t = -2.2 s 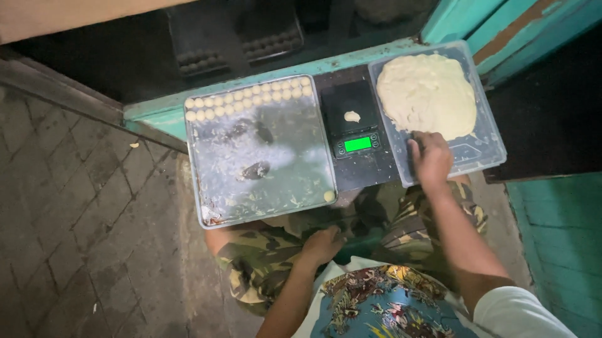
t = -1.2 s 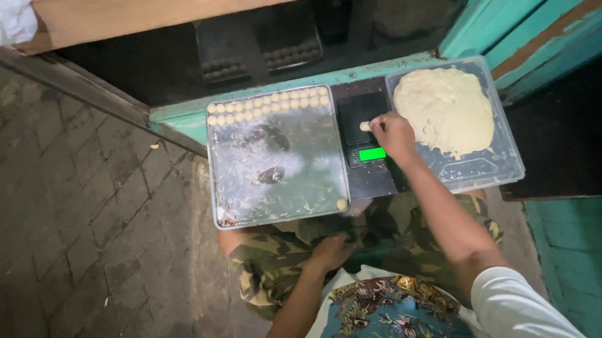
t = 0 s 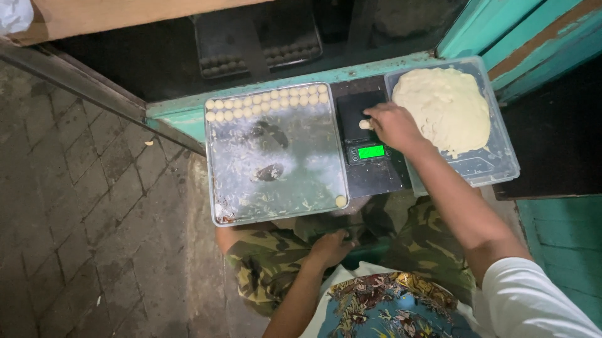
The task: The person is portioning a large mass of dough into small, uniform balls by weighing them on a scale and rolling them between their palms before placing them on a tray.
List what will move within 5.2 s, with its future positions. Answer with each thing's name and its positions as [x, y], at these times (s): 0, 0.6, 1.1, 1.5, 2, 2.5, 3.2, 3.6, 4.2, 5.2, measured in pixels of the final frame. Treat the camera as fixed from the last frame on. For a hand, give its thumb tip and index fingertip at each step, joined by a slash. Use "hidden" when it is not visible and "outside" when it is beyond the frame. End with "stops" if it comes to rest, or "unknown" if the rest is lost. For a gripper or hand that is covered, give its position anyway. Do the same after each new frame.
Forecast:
small dough piece: [365, 124] [365, 124] [365, 124] [365, 124] [365, 124] [365, 124] [377, 109] hidden hidden hidden
left hand: [350, 243]/[344, 236] [350, 244]/[345, 237] [350, 244]/[344, 237] [350, 244]/[345, 236] [351, 244]/[345, 237] [349, 243]/[344, 236] [353, 242]/[352, 235] [325, 204]/[345, 206] [325, 224]/[351, 206] [334, 235]/[362, 206]
right hand: [375, 120]/[368, 115] [422, 141]/[417, 130] [427, 146]/[422, 139] [426, 143]/[421, 138] [384, 123]/[379, 123] [381, 108]/[380, 108] [374, 113]/[376, 113] [339, 237]/[342, 226] [351, 283]/[334, 221] [369, 288]/[354, 215]

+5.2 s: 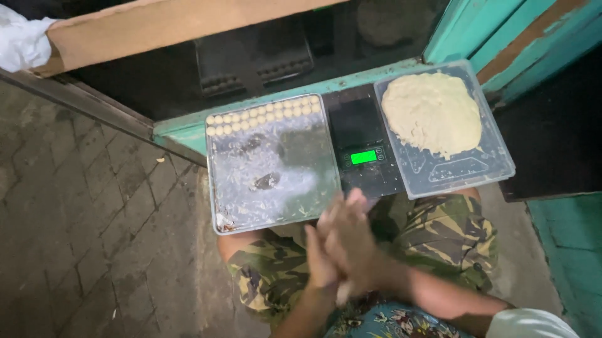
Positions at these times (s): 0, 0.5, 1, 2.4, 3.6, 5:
left hand: [316, 232]/[344, 204] [319, 232]/[343, 203] [298, 226]/[331, 198] [321, 210]/[327, 195] [337, 210]/[340, 201] [425, 193]/[417, 192]
right hand: [342, 277]/[327, 209] [351, 302]/[334, 246] [337, 283]/[319, 220] [384, 201]/[386, 186] [418, 182]/[428, 168] [414, 140]/[412, 128]

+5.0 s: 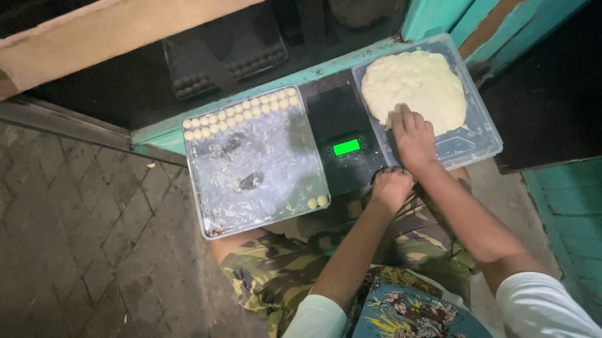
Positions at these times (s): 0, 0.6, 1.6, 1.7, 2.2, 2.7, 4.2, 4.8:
small dough piece: hidden [408, 131] [377, 185] [375, 183] [344, 116] [340, 116] [329, 119] [329, 119]
left hand: [412, 180]/[404, 178] [414, 176]/[404, 175] [372, 185]/[373, 181] [367, 182]/[366, 179] [345, 116]/[342, 114] [339, 118]/[337, 113] [346, 240]/[345, 241] [338, 239]/[338, 237]
right hand: [395, 127]/[392, 115] [410, 137]/[412, 132] [396, 184]/[398, 163] [390, 187]/[400, 162] [403, 180]/[419, 164] [403, 177]/[414, 163] [387, 131]/[402, 126] [403, 134]/[407, 133]

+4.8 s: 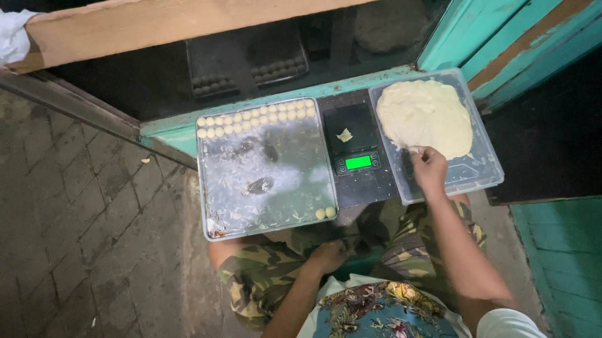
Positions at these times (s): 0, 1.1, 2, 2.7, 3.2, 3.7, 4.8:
small dough piece: [344, 135] [344, 135] [344, 135] [347, 134] [346, 131] hidden [356, 131]
left hand: [345, 252]/[342, 250] [342, 255]/[339, 248] [344, 254]/[339, 248] [346, 252]/[344, 249] [335, 152]/[340, 145] [353, 136]/[353, 134] [353, 125]/[348, 115]
right hand: [415, 154]/[418, 154] [347, 134]/[350, 130] [365, 121]/[361, 118] [353, 133]/[354, 125] [354, 135]/[355, 131] [361, 137]/[361, 135] [442, 127]/[447, 129]

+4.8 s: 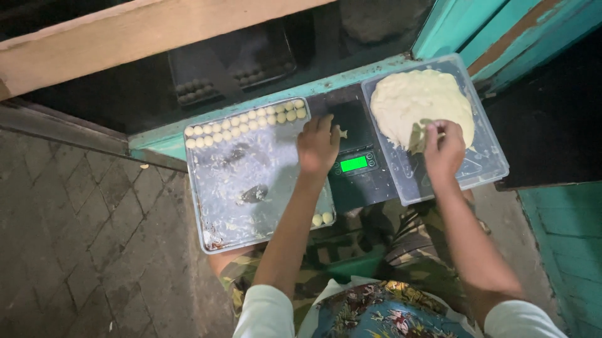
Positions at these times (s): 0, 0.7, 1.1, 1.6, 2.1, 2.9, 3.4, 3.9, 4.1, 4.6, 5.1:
small dough piece: [341, 133] [330, 134] [330, 134] [322, 156] hidden hidden hidden hidden hidden hidden hidden
left hand: [336, 129]/[331, 119] [350, 267]/[347, 265] [338, 256]/[336, 255] [305, 232]/[327, 228] [332, 263]/[334, 218] [338, 264]/[365, 231] [345, 257]/[380, 221] [345, 262]/[364, 224] [354, 310]/[352, 259] [317, 247]/[332, 211] [313, 262]/[334, 225]
right hand: [429, 125]/[435, 126] [415, 167]/[417, 161] [336, 151]/[339, 133] [328, 168]/[325, 148] [326, 274]/[335, 210] [369, 314]/[363, 253] [365, 332]/[348, 239] [351, 276]/[362, 227] [352, 321]/[338, 251] outside/[312, 269] [330, 265]/[336, 207]

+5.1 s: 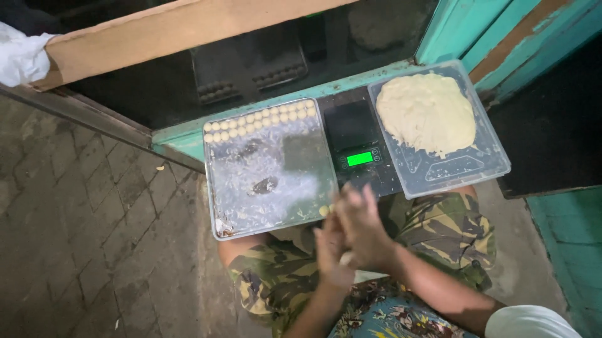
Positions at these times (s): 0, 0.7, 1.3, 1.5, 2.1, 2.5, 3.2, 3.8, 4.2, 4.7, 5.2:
small dough piece: hidden [341, 234] [342, 234] [345, 227] [304, 211] [308, 210] [313, 209] stops
left hand: [322, 242]/[343, 209] [316, 217]/[334, 217] [310, 212]/[333, 204] [321, 221]/[336, 214] [303, 211]/[300, 203] [304, 210]/[307, 205] [365, 211]/[363, 207] [418, 194]/[408, 186] [418, 196]/[409, 187] [417, 194]/[409, 186] [418, 193]/[410, 181]
right hand: [338, 240]/[345, 185] [339, 224]/[350, 179] [336, 242]/[332, 223] [337, 237]/[337, 215] [350, 223]/[352, 202] [352, 221]/[351, 208] [419, 169]/[427, 162] [434, 144]/[446, 136] [414, 147]/[420, 131] [416, 145]/[422, 135] [416, 146]/[411, 141]

